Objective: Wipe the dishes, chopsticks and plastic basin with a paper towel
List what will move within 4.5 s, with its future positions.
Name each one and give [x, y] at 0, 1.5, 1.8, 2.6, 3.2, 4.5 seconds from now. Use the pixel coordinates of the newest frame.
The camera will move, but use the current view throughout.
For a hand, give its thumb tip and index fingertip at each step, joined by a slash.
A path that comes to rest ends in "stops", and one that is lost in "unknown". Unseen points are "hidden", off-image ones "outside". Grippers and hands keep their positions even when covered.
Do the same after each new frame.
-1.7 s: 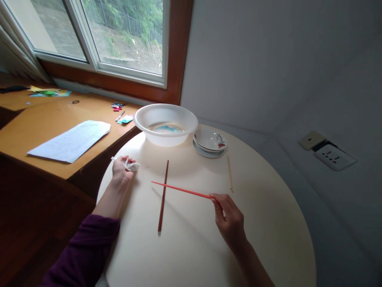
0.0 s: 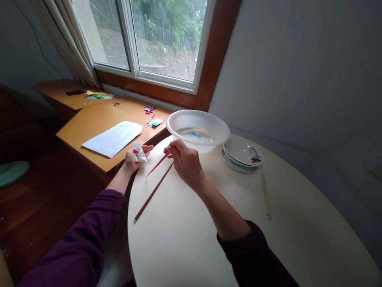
white paper towel: [140, 154] [139, 156] [142, 161] [173, 184] [188, 187] [203, 196]
red chopstick: [159, 163] [158, 166] [162, 169] [226, 189] [299, 215] [306, 237]
dark brown chopstick: [155, 191] [143, 185] [146, 186] [203, 224] [270, 242] [270, 242]
left hand: [140, 151]/[146, 146] [139, 151]/[145, 147] [142, 159]/[148, 154] [175, 182]/[183, 177] [190, 187]/[198, 181] [207, 192]/[210, 185]
right hand: [170, 146]/[169, 153] [170, 147]/[168, 154] [176, 149]/[174, 156] [249, 175]/[245, 179] [362, 219]/[347, 216] [362, 266]/[357, 268]

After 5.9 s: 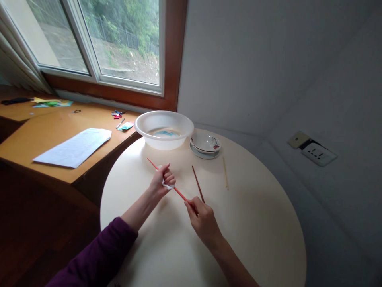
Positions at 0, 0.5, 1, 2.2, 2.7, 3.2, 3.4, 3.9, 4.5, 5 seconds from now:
white paper towel: [167, 185] [152, 173] [182, 188] [188, 191] [182, 183] [174, 193] [166, 186] [164, 183] [159, 188] [170, 189]
red chopstick: [172, 186] [176, 186] [220, 199] [253, 198] [190, 180] [182, 195] [181, 197] [178, 201] [184, 194] [212, 184]
left hand: [169, 164]/[160, 176] [154, 157]/[146, 166] [186, 174]/[187, 181] [188, 185]/[193, 182] [177, 181]/[188, 170] [177, 168]/[168, 180] [163, 162]/[160, 175] [162, 156]/[158, 173] [169, 165]/[173, 173] [183, 176]/[178, 185]
right hand: [188, 203]/[188, 210] [198, 204]/[200, 210] [206, 194]/[203, 192] [222, 192]/[219, 191] [197, 198]/[193, 207] [186, 201]/[186, 213] [185, 203]/[186, 215] [183, 208]/[186, 228] [194, 208]/[191, 221] [237, 216]/[218, 183]

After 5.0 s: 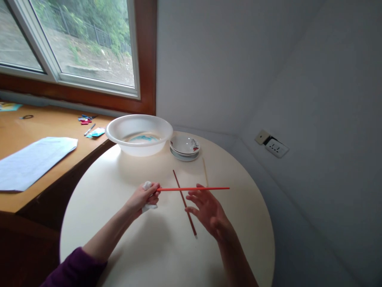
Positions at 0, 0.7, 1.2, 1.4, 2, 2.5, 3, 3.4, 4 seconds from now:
white paper towel: [149, 199] [156, 204] [153, 199] [151, 200] [155, 201] [168, 199] [164, 197] stops
red chopstick: [190, 189] [197, 179] [189, 194] [188, 194] stops
left hand: [162, 184]/[157, 194] [161, 185]/[165, 187] [156, 183]/[157, 184] [154, 186]/[156, 182] [157, 186]/[159, 184] [168, 193]/[172, 187] [163, 194]/[167, 187] stops
right hand: [213, 219]/[195, 187] [197, 184]/[198, 194] [190, 196]/[190, 204] [188, 198]/[191, 206] [183, 193]/[184, 197] [176, 194]/[176, 197] [208, 190]/[210, 185] [209, 189]/[209, 186] [213, 184]/[213, 185]

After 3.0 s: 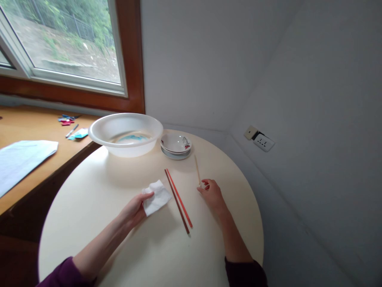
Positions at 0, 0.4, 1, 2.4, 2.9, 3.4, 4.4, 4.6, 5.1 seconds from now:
white paper towel: [156, 198] [156, 199] [155, 198] [144, 199] [122, 192] [136, 192] [150, 191] [153, 191] [152, 202]
pale bamboo chopstick: [199, 171] [199, 171] [201, 170] [129, 190] [135, 201] [148, 196] [191, 189] [167, 187] [148, 196]
left hand: [155, 195]/[159, 187] [155, 195]/[159, 188] [155, 195]/[158, 190] [144, 183]/[139, 189] [117, 174]/[111, 189] [132, 174]/[131, 186] [150, 186]/[151, 184] [151, 190]/[156, 182] [153, 185]/[155, 192]
right hand: [200, 187]/[202, 182] [201, 186]/[201, 183] [206, 181]/[206, 181] [159, 201]/[156, 206] [159, 207]/[159, 217] [168, 201]/[168, 202] [192, 186]/[186, 192] [175, 192]/[172, 202] [159, 201]/[156, 207]

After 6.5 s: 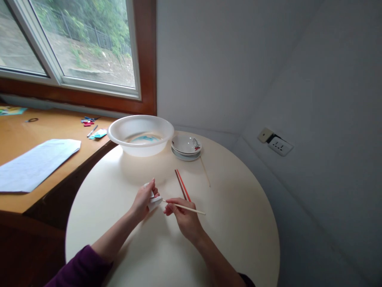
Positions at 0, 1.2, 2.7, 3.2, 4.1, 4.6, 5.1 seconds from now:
white paper towel: [155, 201] [151, 197] [155, 188] [153, 195] [136, 187] [153, 192] [157, 194]
pale bamboo chopstick: [182, 206] [192, 191] [185, 181] stops
pale bamboo chopstick: [205, 171] [205, 171] [206, 159] [150, 185] [159, 195] [176, 191] [185, 191]
left hand: [157, 177]/[151, 190] [151, 176]/[147, 188] [153, 185]/[154, 179] [155, 178]/[151, 186] [133, 170]/[131, 179] [155, 176]/[157, 182] [155, 178]/[161, 183]
right hand: [168, 203]/[165, 203] [191, 190]/[193, 196] [209, 176]/[208, 179] [165, 199]/[166, 202] [178, 203]/[180, 210] [182, 191]/[181, 191] [182, 191]/[180, 192]

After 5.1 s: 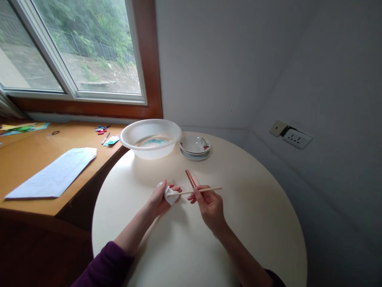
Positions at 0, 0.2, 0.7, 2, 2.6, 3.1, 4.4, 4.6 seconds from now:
white paper towel: [171, 195] [173, 194] [173, 193] [174, 190] [175, 189] [169, 200] [165, 192] [165, 188]
pale bamboo chopstick: [198, 191] [195, 191] [200, 192] [199, 191] [181, 189] [175, 200] [180, 199] [182, 197]
left hand: [168, 179]/[173, 184] [169, 179]/[175, 185] [170, 180]/[176, 185] [175, 185]/[175, 184] [172, 182]/[175, 179] [167, 177]/[165, 191] [160, 176]/[162, 186] [163, 178]/[164, 190]
right hand: [195, 191]/[193, 192] [194, 191]/[192, 191] [201, 192]/[197, 192] [198, 191]/[195, 193] [186, 196]/[184, 201] [180, 203]/[182, 208] [190, 204]/[191, 214] [192, 202]/[191, 210]

